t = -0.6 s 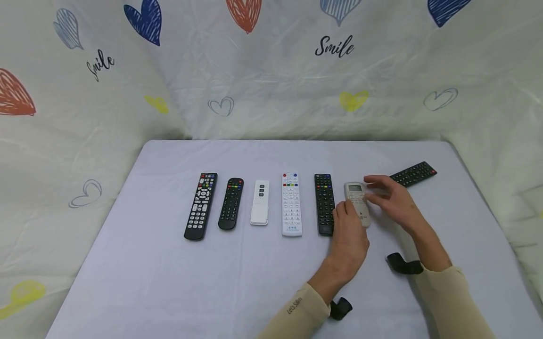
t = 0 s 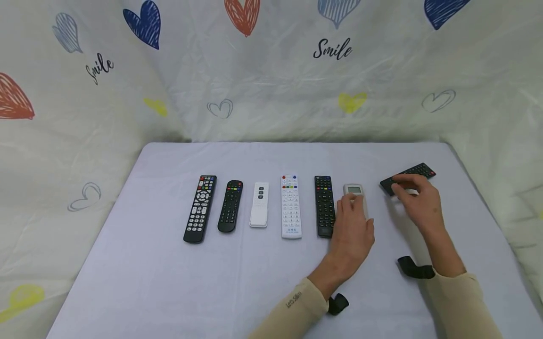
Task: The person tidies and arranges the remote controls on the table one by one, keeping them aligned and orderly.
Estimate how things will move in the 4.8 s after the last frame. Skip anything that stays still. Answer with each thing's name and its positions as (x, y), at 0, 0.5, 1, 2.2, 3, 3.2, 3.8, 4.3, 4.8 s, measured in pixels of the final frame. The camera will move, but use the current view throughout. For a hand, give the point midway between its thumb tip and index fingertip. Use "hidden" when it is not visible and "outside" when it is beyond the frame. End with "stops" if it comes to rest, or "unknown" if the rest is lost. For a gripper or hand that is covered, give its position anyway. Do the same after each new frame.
black rectangular remote control: (408, 178) (408, 178) (406, 178) (403, 192) (403, 198) (403, 199) (398, 198) (395, 198) (394, 199)
left hand: (375, 208) (380, 205) (382, 197) (396, 207) (402, 211) (407, 212) (404, 215) stops
right hand: (403, 182) (417, 182) (428, 176) (420, 180) (418, 183) (417, 182) (410, 179) (404, 177) (402, 177)

